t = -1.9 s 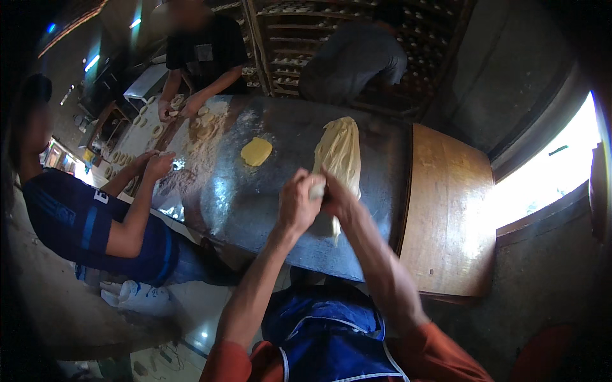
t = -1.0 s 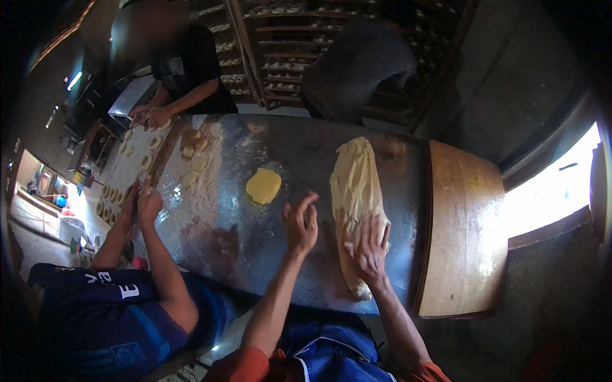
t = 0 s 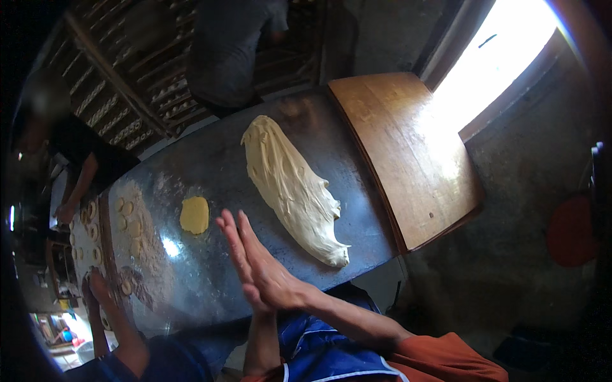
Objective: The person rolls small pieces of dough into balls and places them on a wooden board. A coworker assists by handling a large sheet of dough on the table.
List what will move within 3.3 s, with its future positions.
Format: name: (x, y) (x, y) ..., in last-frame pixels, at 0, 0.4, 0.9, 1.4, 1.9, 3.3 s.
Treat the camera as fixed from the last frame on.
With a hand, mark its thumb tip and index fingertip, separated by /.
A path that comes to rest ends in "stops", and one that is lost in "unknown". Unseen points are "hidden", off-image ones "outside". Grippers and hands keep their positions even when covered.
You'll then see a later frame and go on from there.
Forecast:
large sheet of pale dough: (293, 191) (286, 189) (280, 195) (283, 193) (296, 195) (291, 193)
left hand: (235, 284)/(223, 223) (300, 232)/(295, 210) (310, 275)/(324, 282) (314, 256)/(332, 261) (308, 264)/(316, 267) (302, 285)/(306, 269)
right hand: (245, 275)/(239, 223) (326, 272)/(333, 258) (332, 288)/(328, 291) (322, 283)/(320, 278) (338, 311)/(319, 301) (324, 322)/(325, 318)

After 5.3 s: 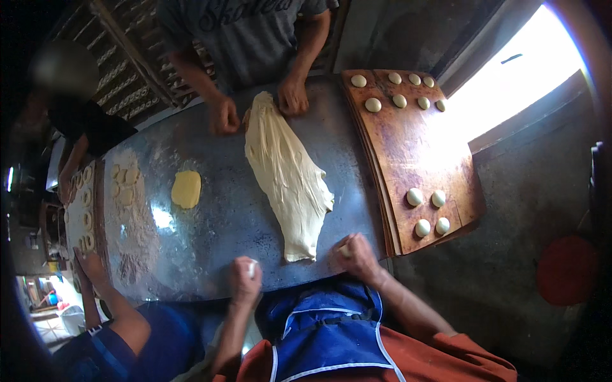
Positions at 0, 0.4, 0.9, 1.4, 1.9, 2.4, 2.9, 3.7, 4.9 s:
small dough ball: (252, 268) (242, 259) (277, 287) (239, 264) (244, 241) (232, 249) (239, 263) (350, 214) (458, 182)
small dough ball: (342, 250) (341, 238) (353, 240) (340, 243) (330, 231) (348, 225) (355, 248) (357, 274) (463, 211)
left hand: (248, 255)/(240, 256) (247, 256)/(234, 247) (279, 288)/(278, 280) (241, 249)/(234, 249) (255, 239)/(246, 239) (245, 244)/(238, 244) (248, 262)/(237, 250) (351, 228)/(369, 213) (282, 258)/(278, 233)
right hand: (331, 237)/(340, 227) (332, 235)/(335, 224) (290, 292)/(289, 286) (325, 242)/(327, 225) (322, 231)/(333, 224) (337, 219)/(344, 214) (342, 229)/(348, 229) (359, 276)/(358, 261) (405, 236)/(419, 213)

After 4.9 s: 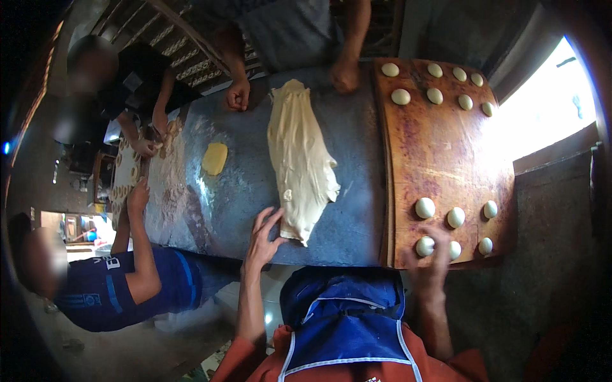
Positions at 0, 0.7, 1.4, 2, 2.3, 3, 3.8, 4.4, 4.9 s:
small dough ball: hidden hidden (263, 291) (247, 225) (253, 226) (246, 226) (235, 225) (233, 245) (267, 254)
small dough ball: hidden hidden (254, 231) (337, 248) (333, 245) (353, 241) (335, 236) (352, 243) (305, 259)
left hand: (284, 237)/(284, 213) (309, 223)/(319, 233) (284, 287)/(281, 284) (262, 225)/(251, 220) (265, 222)/(256, 221) (264, 221)/(254, 219) (251, 221)/(242, 219) (243, 250)/(248, 242) (283, 259)/(286, 248)
right hand: (402, 252)/(423, 232) (299, 261)/(307, 265) (247, 234)/(248, 226) (332, 241)/(341, 234) (331, 234)/(340, 226) (344, 228)/(354, 222) (335, 231)/(339, 225) (353, 255)/(362, 236) (294, 261)/(296, 250)

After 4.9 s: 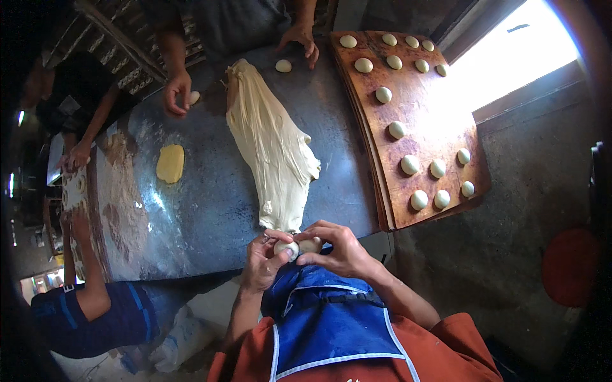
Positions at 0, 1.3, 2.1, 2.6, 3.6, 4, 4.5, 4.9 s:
small dough ball: (286, 250) (216, 217) (217, 248) (495, 146) (481, 154) stops
small dough ball: (310, 246) (319, 203) (353, 212) (519, 188) (485, 180) stops
small dough ball: hidden hidden hidden hidden hidden hidden (316, 277) (247, 232)
left hand: (289, 253)/(287, 240) (227, 212)/(218, 213) (216, 251)/(216, 240) (482, 156)/(494, 131) (278, 239)/(286, 243) (292, 244)/(312, 260) (304, 208)/(311, 218) (290, 245)/(290, 248)
right hand: (303, 251)/(299, 239) (322, 200)/(325, 195) (340, 216)/(344, 211) (499, 182)/(517, 186) (287, 233)/(289, 210) (301, 232)/(300, 242) (310, 288)/(312, 285) (244, 238)/(236, 231)

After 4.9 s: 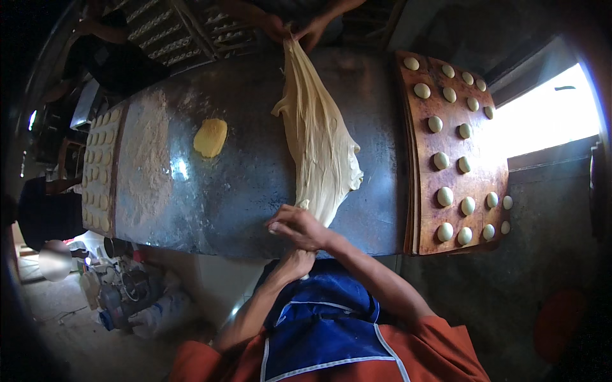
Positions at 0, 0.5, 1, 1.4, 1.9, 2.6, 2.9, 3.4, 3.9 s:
small dough ball: (304, 275) (254, 245) (243, 200) (250, 202) (249, 224) (280, 240) (291, 253) (246, 197) (263, 228)
small dough ball: (276, 226) (357, 235) (367, 209) (356, 207) (371, 237) (338, 240) (324, 254) (367, 210) (355, 233)
left hand: (312, 247)/(311, 250) (253, 238)/(251, 232) (255, 196)/(243, 192) (261, 200)/(252, 199) (255, 217)/(246, 212) (278, 235)/(278, 226) (300, 256)/(304, 250) (261, 199)/(251, 199) (267, 219)/(257, 217)
right hand: (273, 232)/(266, 223) (348, 241)/(350, 224) (355, 209)/(364, 200) (348, 210)/(360, 203) (359, 226)/(368, 215) (335, 232)/(331, 228) (315, 274)/(310, 260) (347, 211)/(363, 203) (355, 220)/(361, 216)

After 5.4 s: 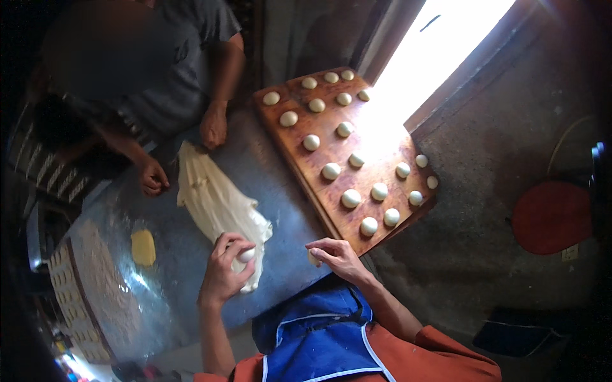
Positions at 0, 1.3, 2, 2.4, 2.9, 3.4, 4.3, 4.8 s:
small dough ball: (246, 254) (373, 126) stops
small dough ball: (315, 256) (387, 150) stops
small dough ball: hidden hidden hidden (269, 305) (273, 329) (198, 277) (200, 293) (215, 301)
small dough ball: hidden hidden hidden (283, 346) (211, 288) (276, 247) (304, 255) (286, 273)
left hand: (251, 261)/(252, 247) (242, 292)/(230, 278) (256, 276)/(274, 280) (252, 273)/(266, 280) (273, 326)/(268, 327) (210, 271)/(192, 270) (206, 288)/(195, 287) (215, 293)/(207, 293)
right hand: (312, 257)/(308, 245) (324, 230)/(308, 237) (265, 297)/(277, 298) (271, 353)/(262, 341) (205, 293)/(217, 292) (271, 251)/(273, 238) (288, 260)/(292, 251) (285, 265)/(288, 259)

